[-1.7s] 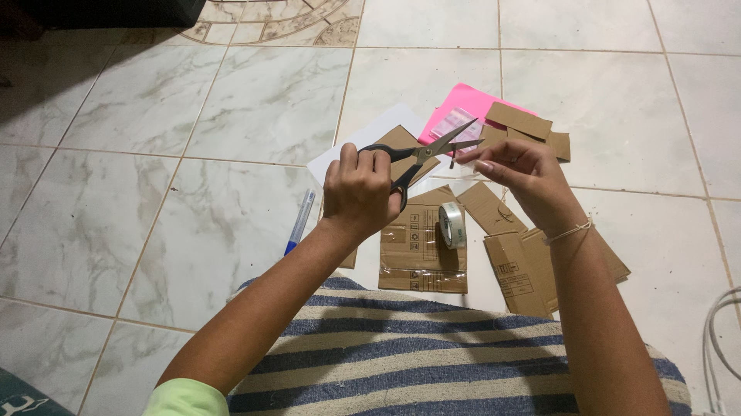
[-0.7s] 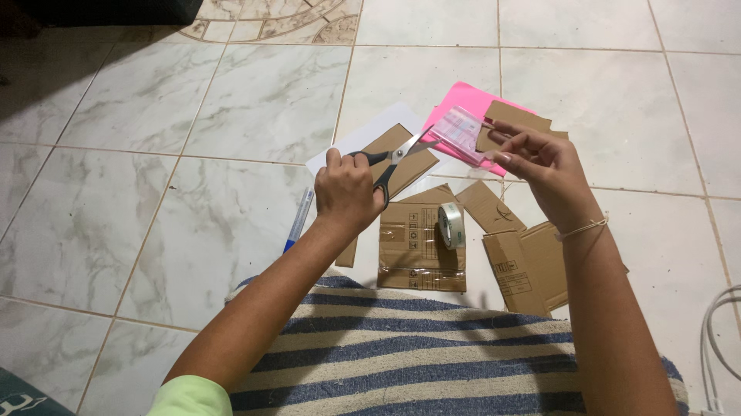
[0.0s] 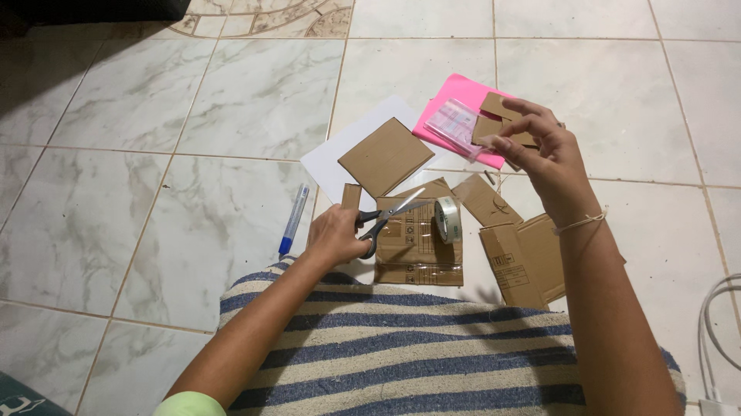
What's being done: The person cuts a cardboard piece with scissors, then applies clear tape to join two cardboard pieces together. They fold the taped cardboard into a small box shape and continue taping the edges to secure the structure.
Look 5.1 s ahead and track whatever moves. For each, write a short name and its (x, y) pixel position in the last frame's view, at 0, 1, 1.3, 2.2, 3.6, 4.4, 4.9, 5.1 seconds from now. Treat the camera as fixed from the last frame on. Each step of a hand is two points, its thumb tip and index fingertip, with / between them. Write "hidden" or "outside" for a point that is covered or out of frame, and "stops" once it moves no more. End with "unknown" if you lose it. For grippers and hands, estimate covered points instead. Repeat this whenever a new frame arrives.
black-handled scissors: (384, 216) (412, 209) (413, 208) (439, 205) (309, 224) stops
roll of clear tape: (448, 220) (450, 225) (450, 224) (477, 212) (471, 188) (440, 154) (426, 169) (426, 169)
strip of clear tape: hidden hidden hidden hidden (526, 151) (531, 164) (465, 189) (447, 202)
left hand: (365, 241)/(355, 233) (387, 225)/(381, 216) (385, 222)/(378, 217) (409, 220)/(405, 214) (423, 184)/(423, 174) (449, 194)/(481, 199) (415, 211)/(422, 212) (401, 225)/(398, 216)
right hand: (495, 142)/(499, 141) (482, 149)/(487, 147) (484, 149)/(486, 147) (557, 125)/(555, 125) (589, 121)/(582, 119) (596, 117)/(587, 116) (519, 165)/(526, 166) (496, 179)/(506, 180)

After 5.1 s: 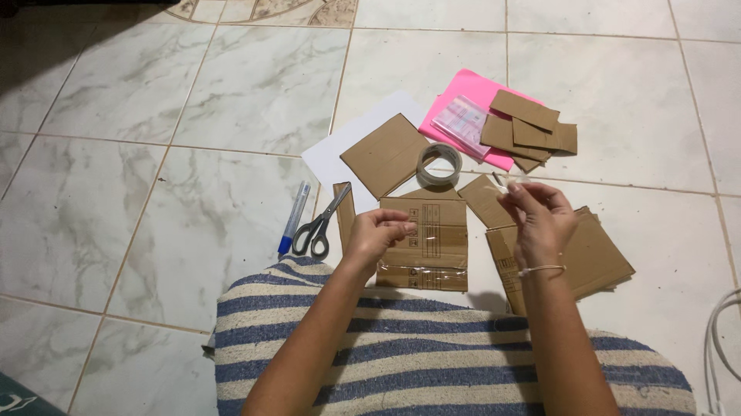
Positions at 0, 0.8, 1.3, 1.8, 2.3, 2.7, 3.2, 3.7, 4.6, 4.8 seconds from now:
strip of clear tape: (461, 206) (424, 211) stops
left hand: (411, 228)/(408, 218) (380, 214)/(378, 214) (382, 202)/(378, 204) (381, 201)/(377, 203) (381, 198)/(377, 201) (380, 198)/(376, 201) (381, 197)/(374, 201) (385, 199)/(372, 202) (402, 212)/(388, 201) (421, 226)/(417, 209)
right hand: (515, 184)/(526, 186) (482, 202)/(484, 202) (476, 208)/(478, 207) (469, 208)/(473, 207) stops

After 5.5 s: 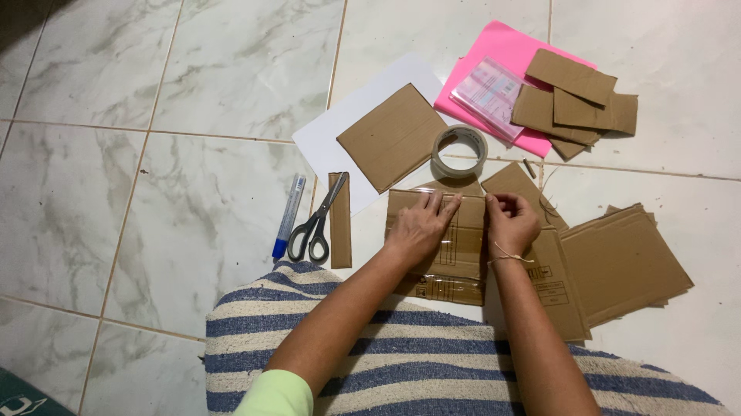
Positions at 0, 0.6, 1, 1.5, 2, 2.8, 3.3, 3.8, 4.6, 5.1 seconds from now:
black-handled scissors: (317, 220) (317, 220) (317, 220) (317, 220) (313, 224) (316, 239) stops
printed cardboard panel with taped flap: (438, 246) (438, 246) (423, 246) (470, 224) (504, 257) (492, 265) (484, 296) (485, 290) (505, 297) (505, 297)
narrow cardboard strip: (340, 221) (340, 221) (340, 221) (343, 199) (347, 219) (373, 219) (426, 230) (447, 243) (485, 231) (507, 231)
left hand: (435, 225)/(460, 193) (440, 235)/(482, 195) (389, 218)/(359, 199) (357, 207)/(347, 206) (355, 236)/(332, 225) (382, 228)/(373, 231) (426, 208)/(427, 180) (449, 214)/(453, 176) (441, 236)/(494, 221) (449, 237)/(501, 225)
right hand: (490, 196)/(495, 199) (495, 199)/(499, 194) (479, 214)/(487, 209) (519, 193)/(520, 181) (575, 221)/(574, 204) (557, 213)/(552, 204) (529, 221)/(521, 209) (530, 215)/(524, 202) (565, 218)/(554, 210) (562, 218)/(553, 209)

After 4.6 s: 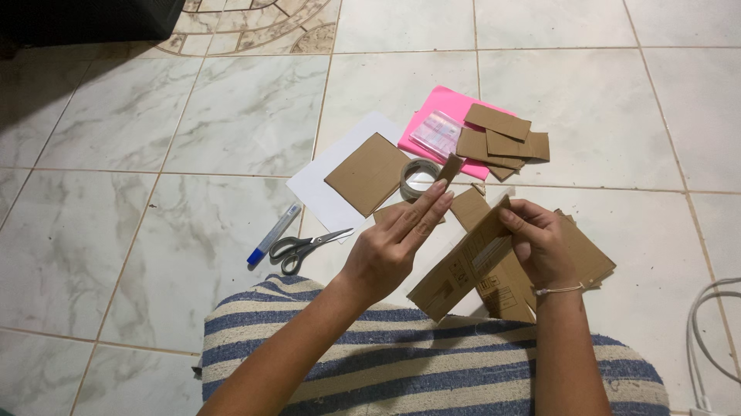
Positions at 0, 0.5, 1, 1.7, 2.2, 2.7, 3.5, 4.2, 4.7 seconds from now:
narrow cardboard strip: (438, 187) (451, 184) (455, 189) (439, 237) stops
left hand: (412, 222)/(448, 197) (419, 221)/(453, 200) (417, 222)/(447, 200) (435, 230)/(443, 204) (434, 228)/(441, 203) (434, 228)/(441, 203) (436, 228)/(443, 204) (436, 230)/(444, 205) (440, 227)/(449, 214)
right hand: (506, 214)/(499, 210) (505, 214)/(498, 209) (504, 216)/(496, 211) (492, 214)/(486, 206) (494, 214)/(489, 206) (495, 212)/(489, 204) stops

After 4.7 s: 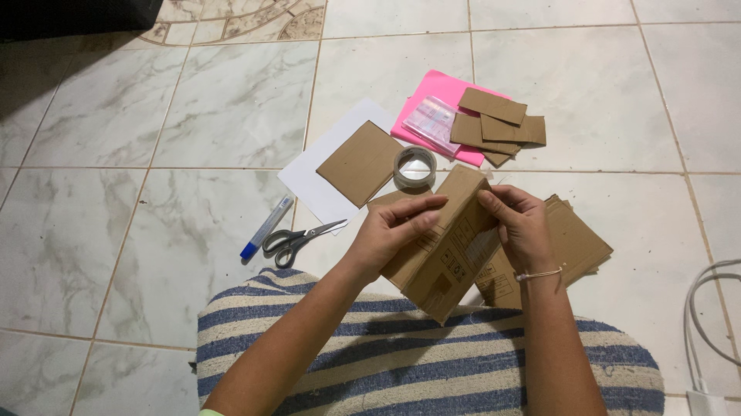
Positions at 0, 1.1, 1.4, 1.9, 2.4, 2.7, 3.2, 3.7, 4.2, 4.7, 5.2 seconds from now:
printed cardboard panel with taped flap: (456, 255) (459, 252) (462, 251) (459, 248) (451, 258) (447, 263) (445, 265) (445, 267) (448, 267) (454, 262) (456, 263)
narrow cardboard strip: (437, 226) (440, 224) (444, 222) (440, 219) (429, 231) (423, 240) (419, 252) (422, 252) (422, 246) (433, 227) (435, 228)
left hand: (433, 219)/(443, 204) (433, 252)/(446, 196) (422, 272)/(446, 195) (418, 260)/(425, 180) (459, 226)/(451, 214) (460, 206)/(454, 223) (465, 194)/(458, 220) (444, 176)/(447, 219) (452, 187)/(451, 217) (458, 244)/(454, 222) (458, 243)/(452, 228)
right hand: (486, 197)/(483, 192) (493, 194)/(489, 188) (496, 192)/(492, 188) (495, 195)/(491, 190) (483, 202)/(479, 197) (479, 207)/(476, 199) (474, 208)/(469, 204) (470, 206)/(466, 206) (475, 201)/(472, 202) (487, 193)/(479, 203) (496, 191)/(477, 207)

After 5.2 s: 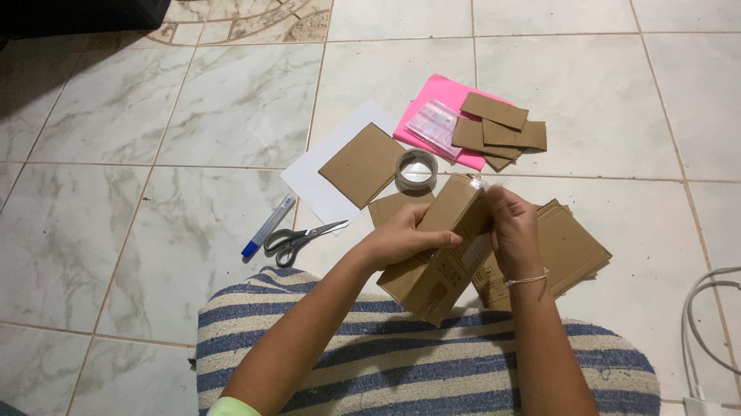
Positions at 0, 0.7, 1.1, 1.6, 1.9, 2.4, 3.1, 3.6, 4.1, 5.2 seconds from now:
printed cardboard panel with taped flap: (455, 261) (477, 233) (480, 215) (461, 184) (475, 184) (457, 183) (414, 188) (411, 189) (426, 204) (420, 213)
narrow cardboard strip: (435, 226) (474, 195) (487, 205) (487, 113) (501, 113) (521, 125) (471, 177) (472, 186) (482, 195) (464, 214)
left hand: (457, 242)/(451, 227) (382, 216)/(418, 246) (375, 197)/(414, 222) (387, 205)/(385, 173) (385, 207)/(395, 207) (408, 214)/(414, 216) (364, 184)/(368, 169) (353, 182)/(372, 182) (365, 191)/(385, 188) (365, 183)/(391, 184)
right hand: (495, 192)/(477, 207) (539, 180)/(536, 189) (611, 195)/(536, 178) (520, 200)/(505, 179) (525, 192)/(516, 172) (522, 200)/(520, 195) (474, 209)/(477, 174) (446, 225)/(462, 188) (477, 205)/(464, 198) (473, 194)/(458, 195)

